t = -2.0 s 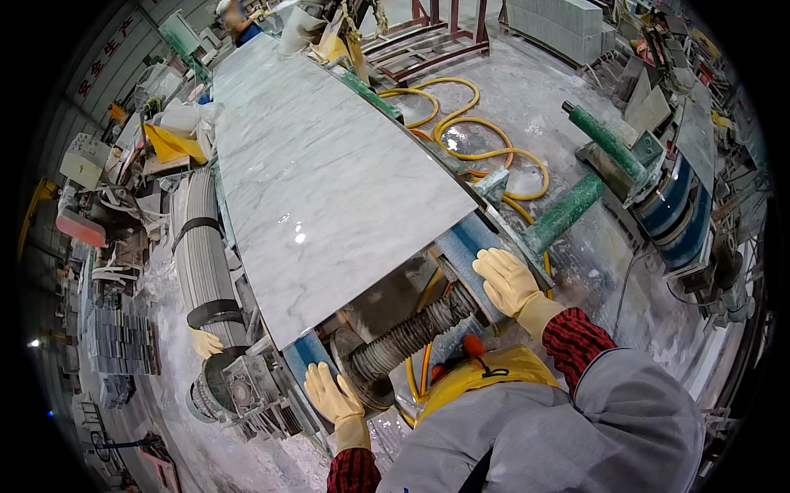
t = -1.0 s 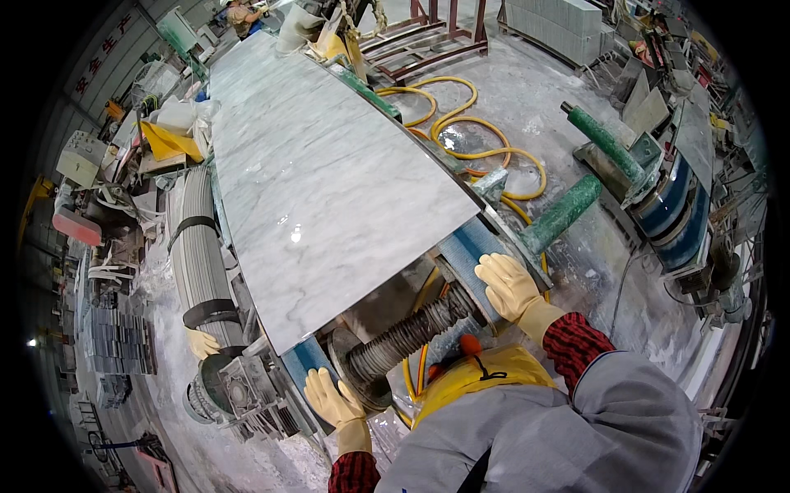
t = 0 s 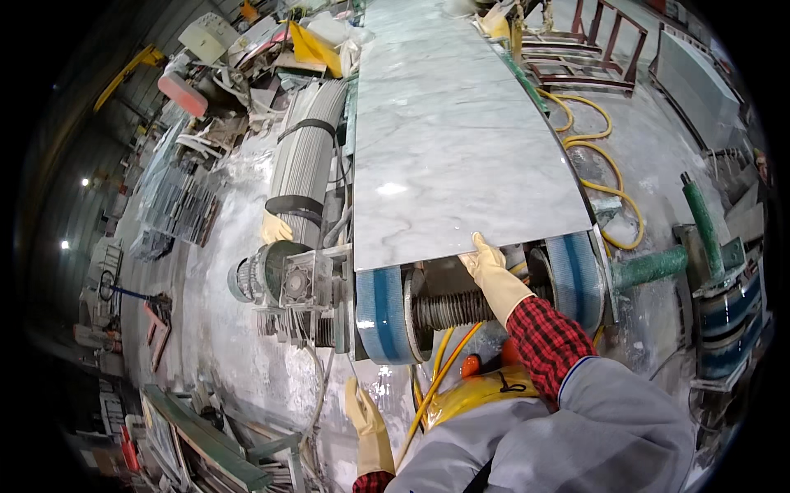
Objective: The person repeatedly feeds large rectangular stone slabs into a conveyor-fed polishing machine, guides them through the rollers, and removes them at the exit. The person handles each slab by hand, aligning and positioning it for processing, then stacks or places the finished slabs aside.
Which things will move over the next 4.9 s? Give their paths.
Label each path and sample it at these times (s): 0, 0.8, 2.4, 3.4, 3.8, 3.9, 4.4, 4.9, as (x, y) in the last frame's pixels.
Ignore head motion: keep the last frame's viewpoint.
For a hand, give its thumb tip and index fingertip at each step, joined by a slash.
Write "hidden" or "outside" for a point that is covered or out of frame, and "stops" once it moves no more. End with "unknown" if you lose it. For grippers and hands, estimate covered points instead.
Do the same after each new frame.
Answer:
white veined marble slab: (463, 207) (491, 300) (721, 341) (734, 325) (739, 317) (739, 316) (740, 314) (761, 294)
left hand: (361, 390)/(352, 379) (453, 250)/(445, 229) (700, 307)/(687, 314) (714, 293)/(704, 305) (712, 292)/(701, 298) (709, 292)/(699, 297) (712, 289)/(701, 299) (695, 285)/(685, 293)
right hand: (474, 231)/(473, 234) (502, 360)/(492, 369) (726, 390)/(731, 378) (705, 380)/(699, 377) (714, 370)/(708, 370) (716, 369)/(710, 369) (725, 364)/(718, 362) (705, 397)/(696, 393)

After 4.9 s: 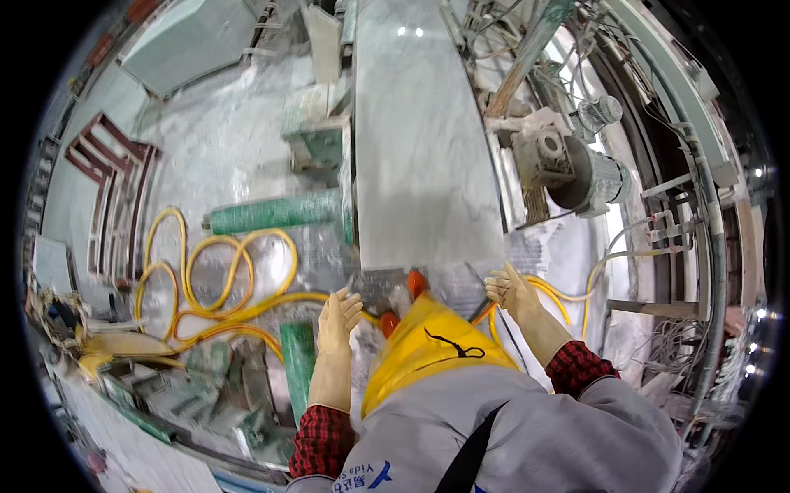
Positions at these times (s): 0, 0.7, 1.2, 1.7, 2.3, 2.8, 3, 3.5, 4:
left hand: (335, 294)/(345, 291) (407, 464)/(411, 463) (433, 492)/(434, 489) outside (486, 490)/(491, 484) (485, 490)/(489, 483) (484, 489)/(488, 482) (478, 490)/(480, 484) (474, 489)/(475, 483)
right hand: (505, 265)/(491, 272) (471, 375)/(471, 376) (466, 412)/(471, 412) (453, 444)/(457, 438) (453, 450)/(458, 443) (441, 455)/(445, 449) (438, 457)/(442, 451) (436, 456)/(435, 454) (437, 456)/(435, 458)

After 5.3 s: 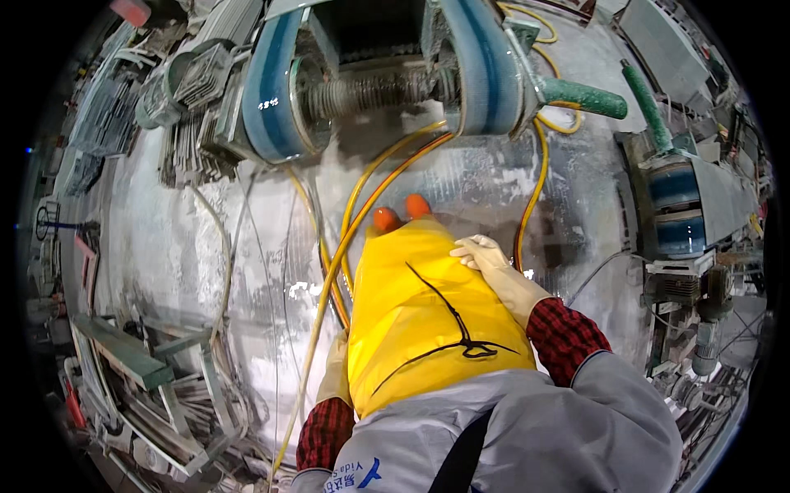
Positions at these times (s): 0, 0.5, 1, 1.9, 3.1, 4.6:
left hand: (359, 331)/(358, 334) (358, 335)/(358, 337) (354, 318)/(353, 322) (370, 314)/(367, 316) (368, 326)/(368, 329) (369, 331)/(368, 333)
right hand: (473, 243)/(458, 241) (467, 244)/(458, 245) (466, 251)/(457, 249) (474, 229)/(461, 234) (470, 232)/(465, 238) (471, 238)/(477, 248)

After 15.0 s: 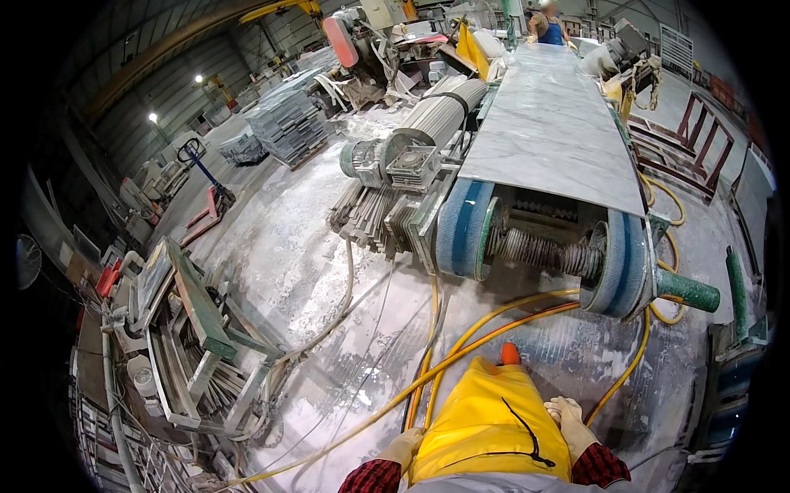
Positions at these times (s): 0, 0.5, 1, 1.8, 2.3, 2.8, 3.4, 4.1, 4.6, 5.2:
white veined marble slab: (552, 161) (552, 161) (552, 161) (552, 161) (552, 161) (552, 161) (552, 161) (552, 161) (557, 179) (565, 203)
left hand: (429, 435)/(429, 436) (430, 437)/(428, 438) (415, 383)/(399, 390) (453, 486)/(439, 485) outside/(501, 487) (425, 415)/(417, 416) (455, 390)/(444, 389) (443, 366)/(436, 364) (456, 363)/(450, 363) (495, 202)/(497, 186)
right hand: (560, 398)/(563, 406) (558, 399)/(562, 407) (563, 397)/(556, 400) (557, 398)/(553, 399) (554, 397)/(553, 404) (552, 402)/(548, 401) (539, 397)/(533, 397) (548, 246)/(533, 252) (539, 214)/(539, 219) (540, 282)/(529, 290)

